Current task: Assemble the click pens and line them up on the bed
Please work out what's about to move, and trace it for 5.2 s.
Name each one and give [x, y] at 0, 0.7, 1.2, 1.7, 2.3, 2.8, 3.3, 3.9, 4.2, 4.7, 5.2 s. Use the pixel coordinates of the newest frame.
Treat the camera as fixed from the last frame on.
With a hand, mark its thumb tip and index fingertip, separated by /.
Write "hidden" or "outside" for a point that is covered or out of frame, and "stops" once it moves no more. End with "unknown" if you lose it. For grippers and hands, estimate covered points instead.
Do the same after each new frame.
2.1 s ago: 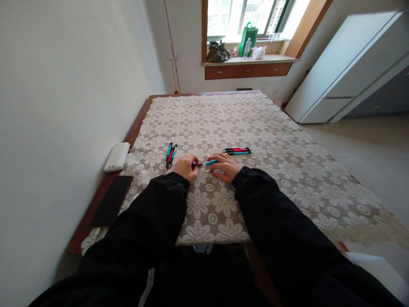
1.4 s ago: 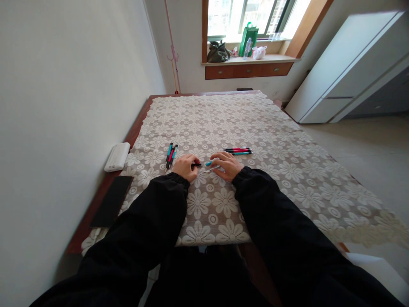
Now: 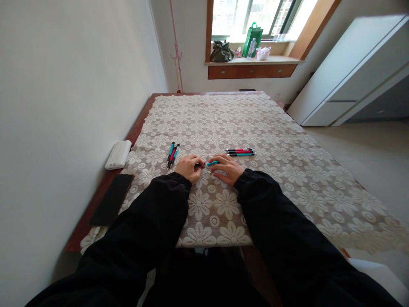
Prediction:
teal pen barrel: [213, 163] [214, 163] [215, 164] [215, 164] [222, 155] [222, 156] [222, 153] [225, 155] [222, 158] [224, 157] [218, 162]
thin white ink refill: [213, 170] [213, 170] [213, 170] [213, 170] [213, 170] [213, 166] [206, 156] [207, 156] [208, 157] [208, 157] [210, 162]
left hand: [200, 168]/[204, 167] [207, 173]/[209, 168] [209, 172]/[209, 172] [207, 165]/[207, 165] [210, 174]/[216, 167] [207, 167]/[207, 167] [198, 160]/[200, 159] [198, 159]/[201, 159] [199, 160]/[202, 160] [198, 160]/[201, 159] [206, 166]/[209, 164]
right hand: [213, 173]/[210, 172] [216, 169]/[215, 168] [217, 164]/[215, 163] [215, 164]/[214, 164] [222, 156]/[223, 151] [222, 155]/[223, 146] [223, 156]/[218, 155] [223, 157]/[219, 157] [220, 160]/[217, 159] [221, 160]/[218, 159] [216, 164]/[214, 162]

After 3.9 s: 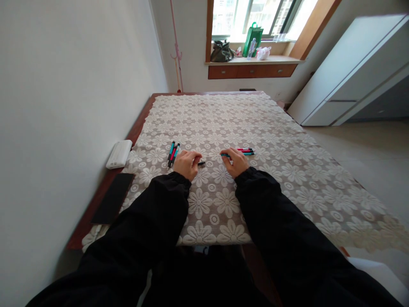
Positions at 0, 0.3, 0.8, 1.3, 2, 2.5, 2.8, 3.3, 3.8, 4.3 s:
teal pen barrel: [225, 154] [222, 158] [224, 157] [218, 162] [217, 164] [217, 163] [217, 164] [217, 165] [220, 163] [221, 164]
thin white ink refill: [207, 155] [208, 157] [208, 157] [210, 162] [210, 163] [210, 163] [210, 163] [211, 164] hidden hidden
left hand: [198, 159]/[202, 158] [199, 159]/[202, 159] [198, 159]/[201, 159] [206, 165]/[209, 164] [205, 166]/[208, 166] [207, 165]/[207, 165] [207, 165]/[207, 165] [208, 167]/[209, 166] [203, 169]/[204, 165] [204, 166]/[204, 166]
right hand: [223, 157]/[219, 156] [220, 159]/[217, 158] [221, 159]/[218, 158] [216, 164]/[214, 162] [215, 166]/[212, 165] [214, 166]/[212, 165] [215, 166]/[211, 165] [213, 168]/[210, 166] [216, 164]/[215, 164] [216, 165]/[215, 165]

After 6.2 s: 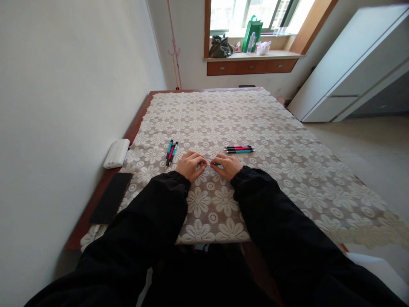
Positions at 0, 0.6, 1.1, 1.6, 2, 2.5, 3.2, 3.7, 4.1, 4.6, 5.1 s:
left hand: [206, 166]/[206, 165] [198, 163]/[202, 158] [201, 163]/[202, 161] [202, 163]/[204, 162] [203, 164]/[205, 162] [202, 164]/[204, 161] [198, 163]/[202, 159] [196, 163]/[202, 160] [196, 164]/[203, 160] [203, 165]/[204, 164] [203, 165]/[203, 164]

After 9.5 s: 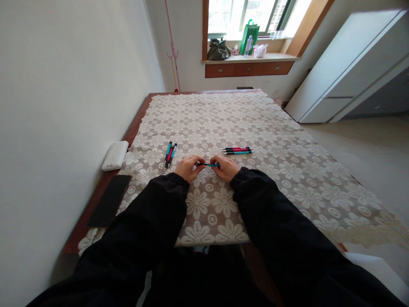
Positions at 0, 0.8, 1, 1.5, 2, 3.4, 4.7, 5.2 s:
teal pen barrel: [215, 165] [214, 165] [213, 165] [209, 164] [210, 164] [215, 159] [218, 155] [235, 154]
black pen grip section: [201, 165] [202, 165] [202, 164] [202, 164] [203, 164] [206, 159] [203, 157] [224, 156]
left hand: [204, 166]/[204, 163] [205, 167]/[205, 165] [205, 167]/[206, 164] [206, 168]/[207, 164] [206, 168]/[207, 164] [204, 162]/[202, 160] [201, 160]/[199, 158] [198, 158]/[197, 156]
right hand: [213, 168]/[210, 165] [211, 167]/[209, 164] [210, 167]/[209, 164] [210, 166]/[210, 165] [210, 166]/[211, 166] [213, 161]/[212, 160] [224, 150]/[216, 154] [233, 157]/[229, 155]

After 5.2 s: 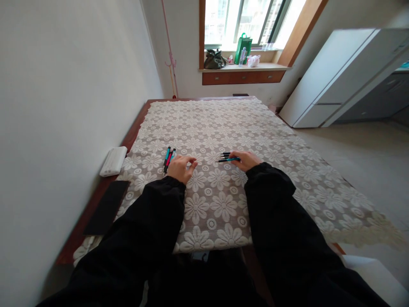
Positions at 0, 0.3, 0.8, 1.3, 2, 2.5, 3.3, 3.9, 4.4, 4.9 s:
teal click pen with black grip: [173, 155] [173, 155] [174, 155] [178, 155] [192, 156] [198, 161] [213, 161] [213, 165] stops
left hand: [196, 163]/[196, 160] [179, 157]/[178, 153] [178, 160]/[176, 156] [176, 159]/[175, 155] [196, 158]/[195, 155] [204, 166]/[204, 164] [202, 167]/[201, 164] [201, 167]/[202, 170] [200, 165]/[198, 178] [202, 167]/[202, 172]
right hand: [230, 162]/[227, 159] [239, 160]/[237, 158] [238, 160]/[235, 159] [238, 159]/[236, 159] [222, 158]/[222, 159] [206, 174]/[207, 173] [216, 158]/[218, 161] [215, 158]/[225, 172] stops

